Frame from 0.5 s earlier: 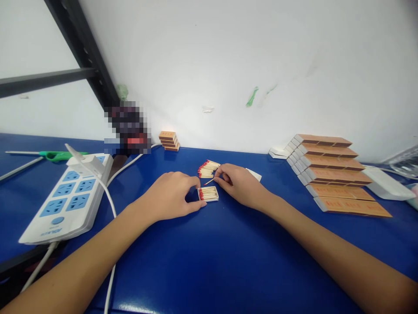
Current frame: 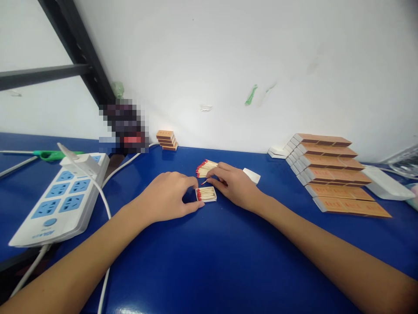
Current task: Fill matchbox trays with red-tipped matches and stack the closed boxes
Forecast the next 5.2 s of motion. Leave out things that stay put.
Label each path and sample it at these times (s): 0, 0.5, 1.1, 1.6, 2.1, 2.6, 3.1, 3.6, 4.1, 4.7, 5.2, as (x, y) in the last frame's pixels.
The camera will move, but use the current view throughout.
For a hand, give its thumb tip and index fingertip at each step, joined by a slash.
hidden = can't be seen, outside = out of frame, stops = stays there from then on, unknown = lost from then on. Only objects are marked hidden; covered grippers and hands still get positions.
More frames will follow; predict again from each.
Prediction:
red-tipped match: (206, 181) (206, 180) (206, 182) (206, 183) (205, 190) hidden hidden hidden hidden hidden hidden
red-tipped match: hidden hidden hidden hidden hidden hidden (205, 177) (206, 183) (203, 191) hidden hidden
right hand: (211, 180)/(208, 179) (210, 180)/(210, 181) (211, 182)/(210, 183) (211, 183)/(213, 185) (212, 190)/(210, 192) (213, 179)/(204, 179) (211, 180)/(205, 180) (211, 181)/(212, 184) (210, 192)/(210, 195) (215, 180)/(210, 179) (213, 179)/(211, 181)

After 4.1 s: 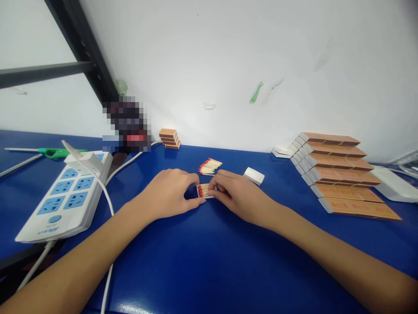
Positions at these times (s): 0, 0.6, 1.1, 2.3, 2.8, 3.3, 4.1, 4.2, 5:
red-tipped match: hidden (209, 175) (208, 178) (208, 189) hidden hidden hidden hidden hidden
right hand: (213, 191)/(213, 194) (218, 179)/(213, 177) (216, 178)/(214, 180) (212, 187)/(211, 186) (211, 189)/(210, 187) (210, 190)/(209, 187) (211, 188)/(210, 182) (212, 188)/(210, 183) (213, 189)/(214, 193)

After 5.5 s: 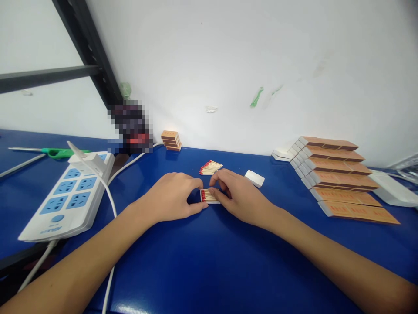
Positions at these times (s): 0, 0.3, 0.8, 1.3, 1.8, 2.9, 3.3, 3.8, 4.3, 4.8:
white matchbox tray: (210, 196) (210, 196) (210, 196) (210, 196) (210, 197) (210, 196) (209, 195) (217, 185) (227, 179) (249, 173)
orange matchbox sleeve: (170, 133) (170, 133) (170, 133) (170, 133) (170, 133) (170, 133) (170, 133) (170, 133) (172, 135) (198, 176)
left hand: (205, 203)/(195, 199) (204, 203)/(195, 199) (205, 202)/(195, 198) (205, 203)/(196, 198) (205, 203)/(195, 199) (205, 203)/(195, 199) (205, 202)/(196, 197) (198, 161)/(188, 157) (178, 134)/(167, 138) (203, 169)/(187, 153)
right hand: (213, 190)/(213, 189) (212, 190)/(213, 189) (210, 191)/(212, 188) (209, 192)/(214, 188) (210, 192)/(214, 192) (210, 195)/(207, 198) (209, 195)/(210, 192) (221, 193)/(224, 185) (231, 188)/(235, 178) (250, 182)/(256, 174)

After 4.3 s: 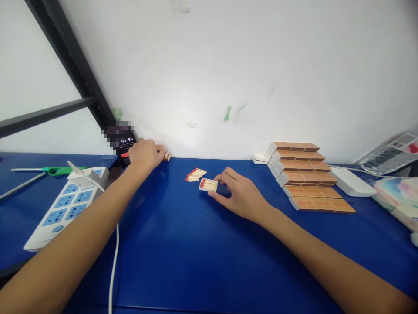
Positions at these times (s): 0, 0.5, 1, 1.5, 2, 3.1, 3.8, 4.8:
white matchbox tray: (208, 185) (224, 178) (215, 190) (213, 191) (212, 192) (211, 193) hidden hidden
orange matchbox sleeve: (161, 149) (181, 184) (188, 196) (193, 193) (194, 192) (199, 193) (202, 186) (316, 183)
left hand: (166, 147)/(157, 152) (186, 177)/(173, 165) (189, 204)/(188, 194) (195, 203)/(193, 189) (196, 202)/(195, 186) (198, 204)/(196, 188) (202, 200)/(195, 184) (195, 195)/(196, 188)
right hand: (212, 192)/(216, 183) (225, 186)/(230, 178) (217, 198)/(223, 191) (215, 198)/(221, 191) (213, 200)/(217, 191) (211, 202)/(211, 191) (207, 210)/(207, 179) (329, 179)/(329, 182)

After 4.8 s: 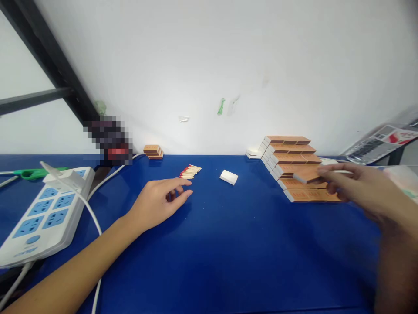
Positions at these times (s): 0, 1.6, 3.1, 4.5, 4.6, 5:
orange matchbox sleeve: (308, 174) hidden (283, 183) stops
white matchbox tray: (229, 177) (229, 177) (186, 200) (187, 197) stops
red-tipped match: hidden hidden (190, 183) (186, 190) (187, 195) (187, 200)
left hand: (189, 193)/(190, 186) (188, 195)/(190, 191) (183, 211)/(178, 200) (182, 208)/(178, 198) stops

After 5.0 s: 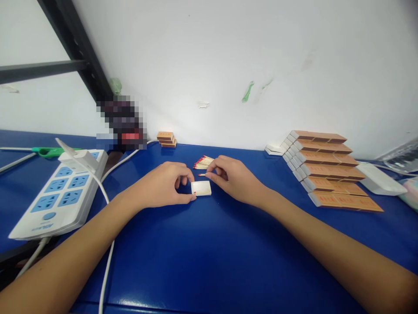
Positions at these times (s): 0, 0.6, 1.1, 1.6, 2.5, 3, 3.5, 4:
red-tipped match: hidden hidden (201, 168) (202, 174) (199, 186) hidden hidden hidden
right hand: (207, 177)/(209, 179) (209, 177)/(210, 179) (210, 174)/(203, 171) (207, 175)/(208, 176) (207, 174)/(202, 172) (207, 175)/(203, 173) (209, 176)/(210, 177) (209, 174)/(210, 175)

